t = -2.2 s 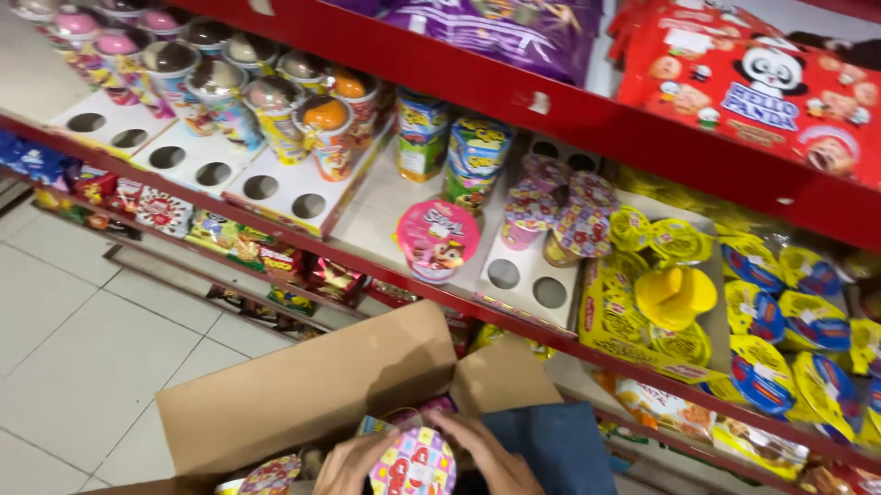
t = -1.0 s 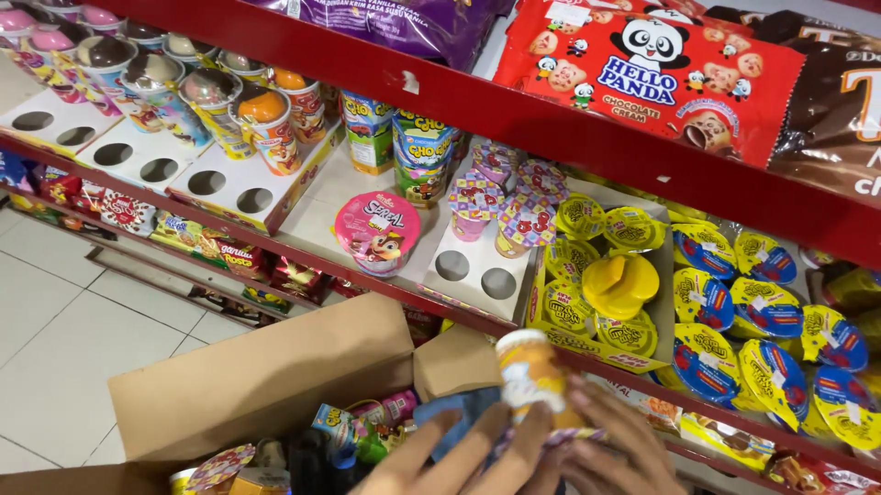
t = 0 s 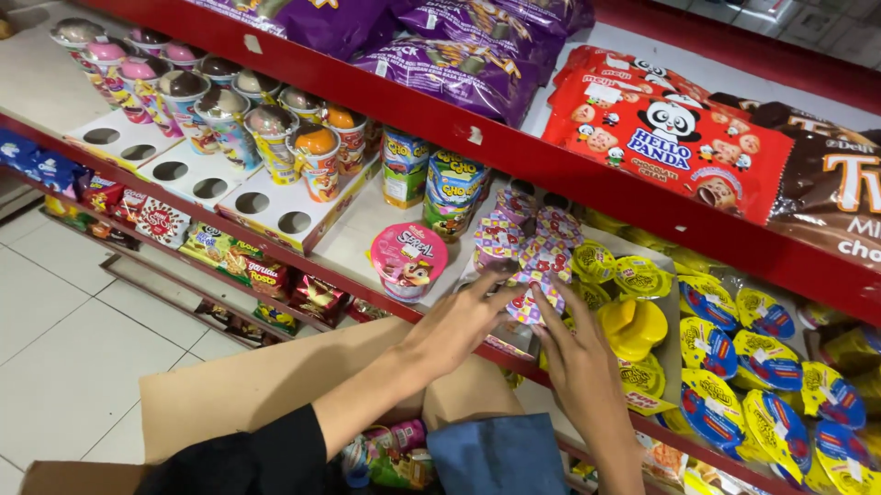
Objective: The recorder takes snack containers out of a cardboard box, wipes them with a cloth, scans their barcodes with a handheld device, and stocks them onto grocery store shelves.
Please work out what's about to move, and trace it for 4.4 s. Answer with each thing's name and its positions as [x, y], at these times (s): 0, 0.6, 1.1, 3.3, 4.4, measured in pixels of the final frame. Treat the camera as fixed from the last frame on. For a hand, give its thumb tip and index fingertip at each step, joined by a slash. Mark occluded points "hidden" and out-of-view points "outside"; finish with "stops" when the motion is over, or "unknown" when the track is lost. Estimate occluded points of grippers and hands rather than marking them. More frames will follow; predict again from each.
checkered-lid snack cup with orange body: [537, 302] [528, 304] [532, 297] [515, 308] [515, 308]
checkered-lid snack cup with red-brown body: hidden hidden hidden [254, 467] [230, 458]
left hand: [499, 322]/[525, 285] [502, 314]/[519, 287] [512, 333]/[509, 312] [248, 489]/[242, 437] [254, 474]/[233, 399]
right hand: [539, 332]/[535, 289] [544, 334]/[536, 300] [567, 335]/[542, 302] outside unknown

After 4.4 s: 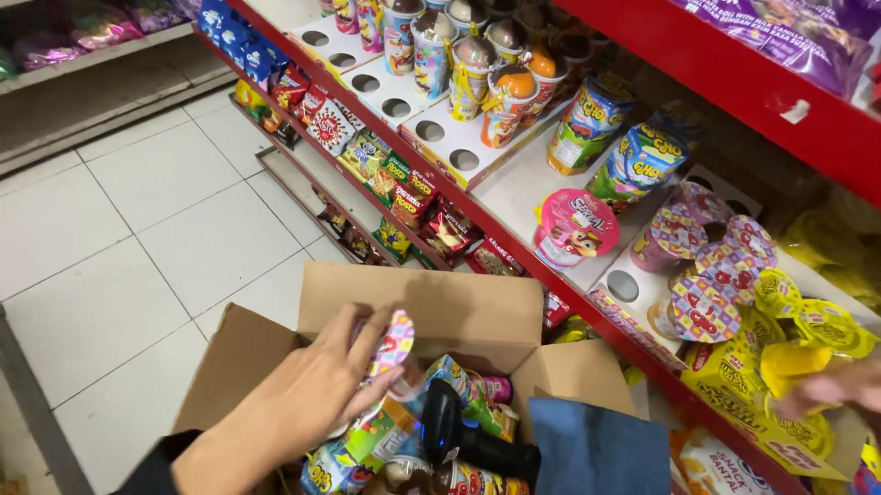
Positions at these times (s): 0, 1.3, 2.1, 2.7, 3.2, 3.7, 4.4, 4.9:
checkered-lid snack cup with red-brown body: [392, 352] [661, 269] [655, 270] [645, 278] [655, 274] stops
yellow snack cup with blue band: hidden hidden hidden hidden [345, 405] [324, 383] [438, 435] [475, 441]
left hand: [395, 374]/[386, 303] [645, 262]/[653, 243] [618, 291]/[629, 263] [588, 296]/[606, 281] [309, 404]/[335, 370] [308, 423]/[311, 368] [411, 475]/[412, 412] unknown

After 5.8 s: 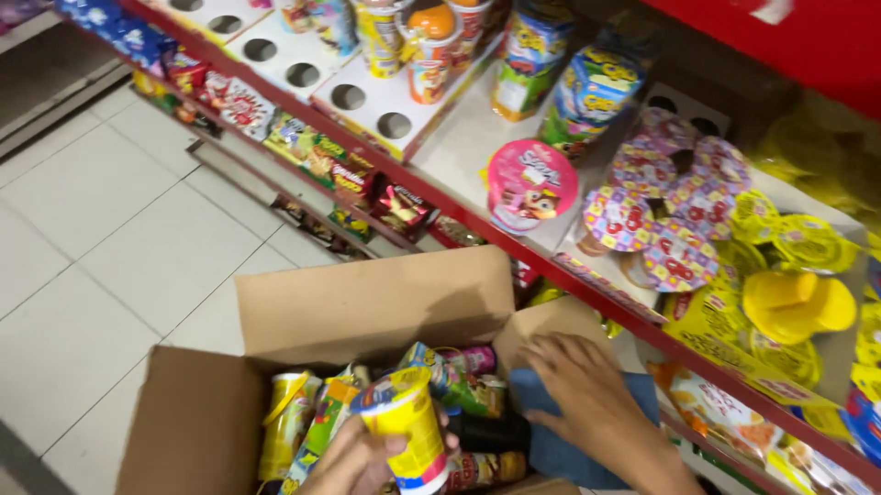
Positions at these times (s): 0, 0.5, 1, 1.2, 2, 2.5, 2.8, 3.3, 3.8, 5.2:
yellow snack cup with blue band: [406, 429] [457, 435] [462, 458] [455, 450] [413, 406] [412, 391] [405, 392] [416, 421] [383, 367] [472, 370]
blue cloth: [585, 429] [603, 386] [495, 432] [502, 418] [539, 383] [445, 412] [457, 432] [478, 388] [494, 397] [461, 435]
left hand: [401, 452]/[425, 392] [470, 482]/[448, 387] [493, 483]/[485, 415] [491, 479]/[492, 414] [416, 401]/[430, 372] [407, 397]/[404, 371] [368, 378]/[373, 357] [421, 419]/[417, 396] [390, 381]/[356, 336] [461, 436]/[435, 376]
right hand: [536, 416]/[530, 351] [605, 392]/[611, 355] [485, 470]/[465, 401] [495, 458]/[478, 401] [573, 369]/[561, 341] [425, 447]/[420, 404] [439, 464]/[428, 435] [463, 420]/[456, 372] [482, 383]/[482, 372] [453, 411]/[446, 392]

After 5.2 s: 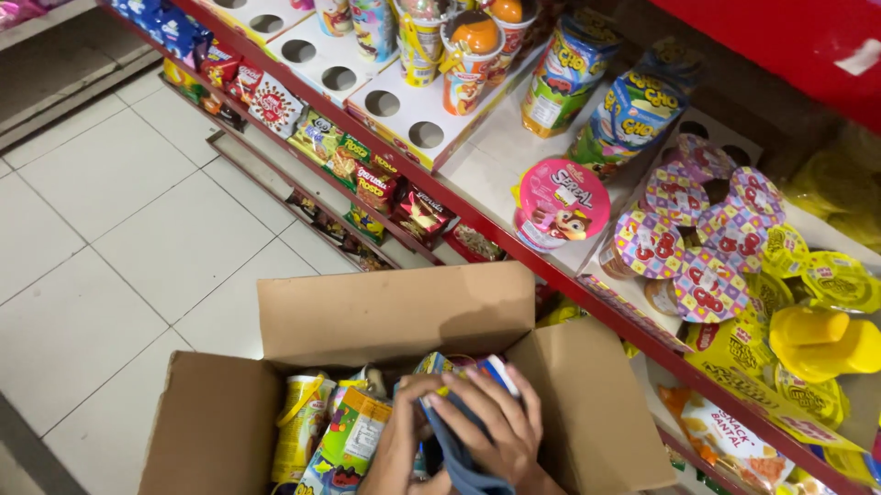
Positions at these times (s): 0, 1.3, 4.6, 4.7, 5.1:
yellow snack cup with blue band: [475, 381] [423, 401] hidden hidden hidden
blue cloth: [461, 447] [540, 416] [620, 437] stops
hexagonal Cho Cho carton with orange base: [347, 443] [347, 443] [347, 443] [347, 443] [368, 477]
left hand: [462, 448]/[438, 387] [434, 427]/[406, 384] unknown
right hand: [454, 423]/[448, 403] [589, 389]/[572, 380] outside unknown

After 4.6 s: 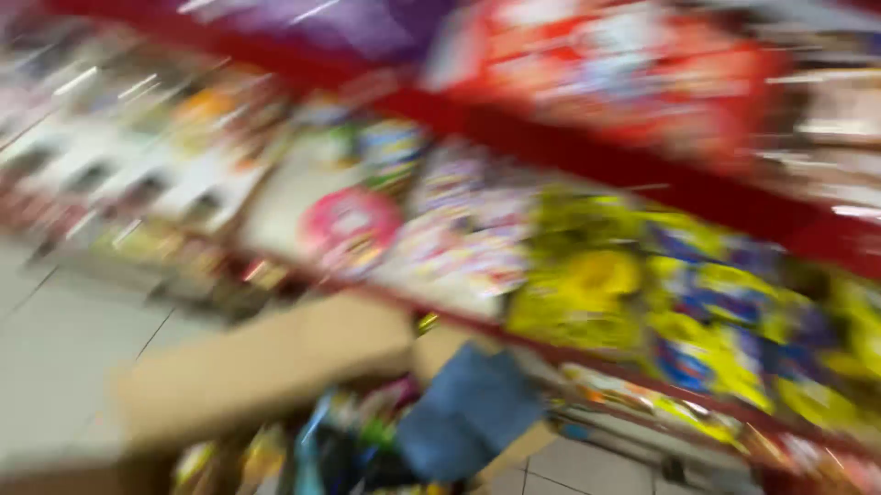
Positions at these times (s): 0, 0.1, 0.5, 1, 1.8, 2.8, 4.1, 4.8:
blue cloth: [468, 412] [468, 412] [468, 412] [449, 425] outside outside outside [319, 394]

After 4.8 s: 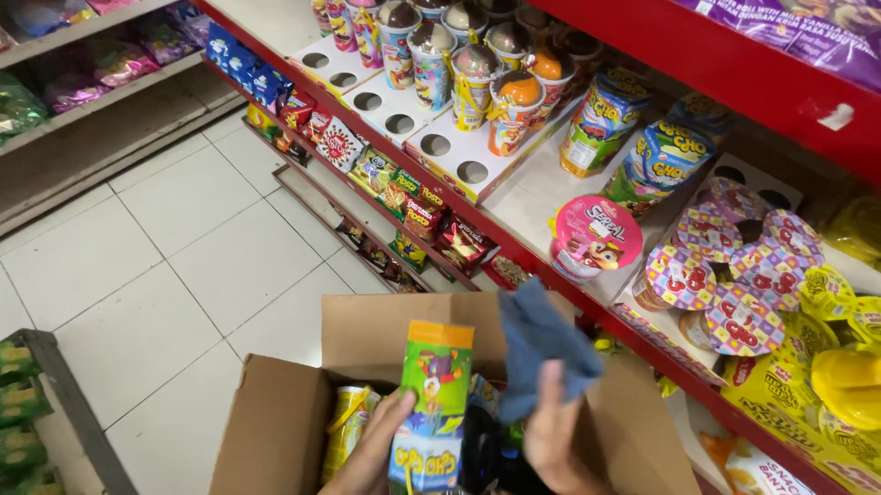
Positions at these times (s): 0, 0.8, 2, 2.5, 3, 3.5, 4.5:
blue cloth: [542, 349] [530, 358] [419, 423] [542, 410] [477, 443] [533, 442] [513, 374]
hexagonal Cho Cho carton with orange base: [431, 406] [412, 393] [382, 394] [454, 450] [432, 460] [443, 446] [371, 414]
left hand: [408, 401]/[429, 382] [370, 377]/[407, 364] [357, 391]/[374, 368] [465, 478]/[432, 396] [462, 484]/[448, 405] [462, 477]/[420, 393] [322, 373]/[390, 358]
right hand: [548, 368]/[542, 334] [547, 378]/[542, 345] [432, 458]/[408, 411] [583, 440]/[554, 376] [478, 490]/[470, 468] [517, 488]/[518, 484] [533, 355]/[522, 338]

